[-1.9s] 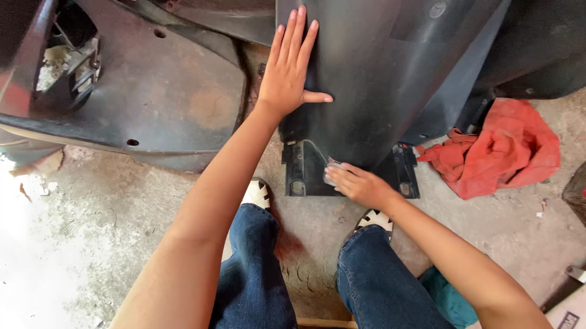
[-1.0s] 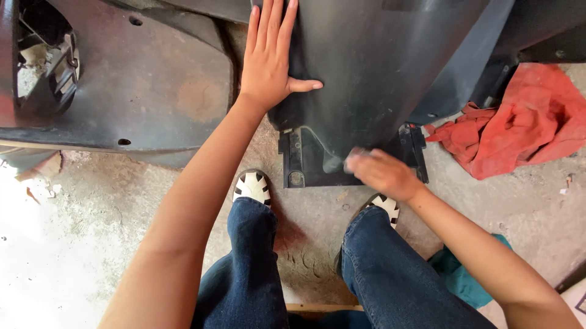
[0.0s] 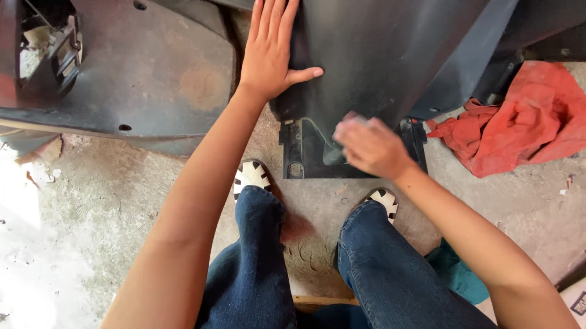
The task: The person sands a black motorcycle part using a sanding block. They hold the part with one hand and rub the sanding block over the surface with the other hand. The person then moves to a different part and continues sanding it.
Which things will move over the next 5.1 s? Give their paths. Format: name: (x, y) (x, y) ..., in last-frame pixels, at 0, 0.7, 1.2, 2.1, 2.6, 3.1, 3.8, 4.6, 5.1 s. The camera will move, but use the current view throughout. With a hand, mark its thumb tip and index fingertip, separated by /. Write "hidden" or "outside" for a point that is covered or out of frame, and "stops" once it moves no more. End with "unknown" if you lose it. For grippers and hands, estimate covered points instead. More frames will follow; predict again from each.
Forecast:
small grey folded sandpaper: (350, 126) (333, 109) (311, 122) (312, 113) (313, 123) (308, 112) (309, 114) (319, 133) (323, 152)
left hand: (325, 70)/outside (317, 53)/outside (318, 54)/outside (318, 53)/outside (317, 52)/outside stops
right hand: (346, 150)/(336, 135) (323, 136)/(315, 119) (314, 146)/(312, 129) (312, 147)/(313, 127) (316, 150)/(314, 132) (316, 143)/(312, 123) (313, 147)/(311, 130) (327, 158)/(319, 145) (333, 167)/(321, 156)

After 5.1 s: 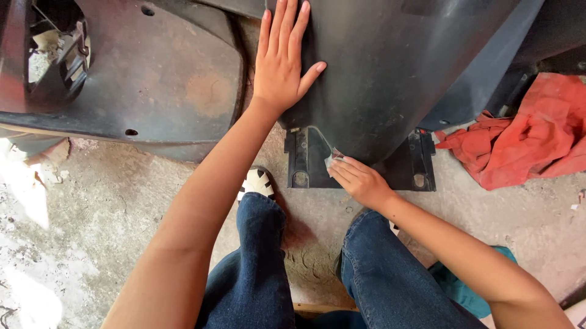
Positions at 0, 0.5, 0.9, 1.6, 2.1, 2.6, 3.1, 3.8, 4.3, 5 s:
small grey folded sandpaper: (333, 162) (337, 172) (332, 172) (330, 177) (338, 171) (342, 164) (353, 153) (363, 170) (374, 162) (395, 134)
right hand: (344, 177)/(332, 165) (346, 187)/(331, 177) (344, 185)/(325, 169) (345, 188)/(327, 176) (350, 181)/(343, 172) (350, 176)/(338, 164) (363, 166)/(346, 156) (377, 176)/(358, 169) (382, 167)/(366, 158) (381, 146)/(403, 120)

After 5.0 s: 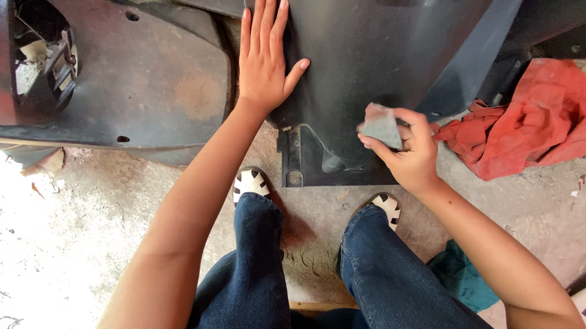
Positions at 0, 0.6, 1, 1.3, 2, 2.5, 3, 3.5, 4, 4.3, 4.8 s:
small grey folded sandpaper: (382, 127) (361, 126) (369, 131) (368, 131) (352, 170) (350, 162) (344, 150) (333, 163) (323, 137) (321, 144) (324, 162)
right hand: (369, 140)/(389, 113) (352, 141)/(353, 115) (361, 141)/(373, 120) (363, 137)/(381, 122) (356, 177)/(345, 164) (358, 170)/(345, 159) (347, 163)/(344, 147) (339, 177)/(334, 161) (326, 159)/(321, 143) (325, 161)/(318, 144) (320, 175)/(321, 159)

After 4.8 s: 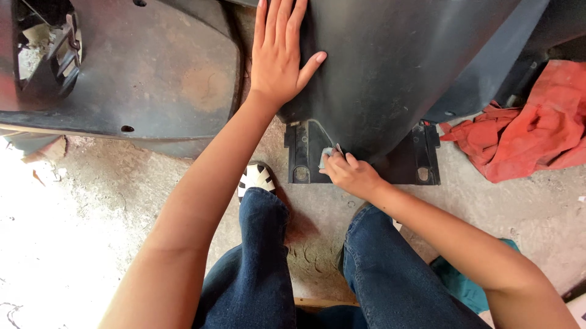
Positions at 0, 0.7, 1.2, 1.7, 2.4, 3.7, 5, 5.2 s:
small grey folded sandpaper: (330, 157) (324, 158) (314, 148) (316, 150) (306, 143) (295, 148) (313, 149) (307, 170)
right hand: (325, 169)/(327, 153) (327, 172)/(313, 155) (300, 164)/(300, 150) (307, 169)/(301, 152) (312, 156)/(304, 141) (303, 149)/(291, 137) (319, 161)/(313, 144) (311, 175)/(306, 159)

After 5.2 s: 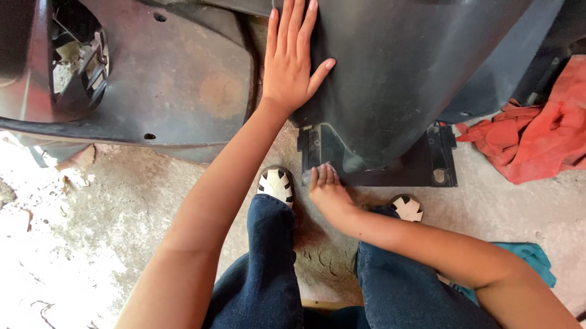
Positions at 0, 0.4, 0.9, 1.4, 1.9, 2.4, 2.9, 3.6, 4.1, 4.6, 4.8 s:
small grey folded sandpaper: (319, 175) (320, 167) (317, 143) (307, 158) (309, 148) (312, 166) (313, 174) (312, 177) (327, 160) (320, 178) (324, 157)
right hand: (323, 179)/(318, 163) (329, 171)/(322, 154) (323, 153)/(320, 135) (304, 169)/(298, 151) (312, 157)/(306, 138) (319, 173)/(313, 157) (316, 193)/(305, 178) (312, 187)/(300, 177) (329, 169)/(320, 157) (326, 190)/(314, 175) (324, 170)/(319, 154)

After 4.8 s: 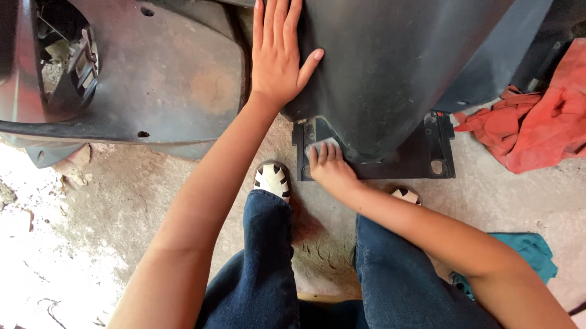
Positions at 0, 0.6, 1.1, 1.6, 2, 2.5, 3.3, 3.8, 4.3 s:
small grey folded sandpaper: (321, 148) (349, 168) (338, 165) (346, 167) (401, 160) (384, 161) (342, 169) (340, 170) (334, 171)
right hand: (322, 161)/(316, 145) (357, 183)/(345, 165) (343, 182)/(332, 163) (351, 181)/(338, 163) (406, 178)/(397, 152) (388, 178)/(373, 156) (352, 184)/(337, 166) (347, 184)/(339, 168) (344, 183)/(324, 169)

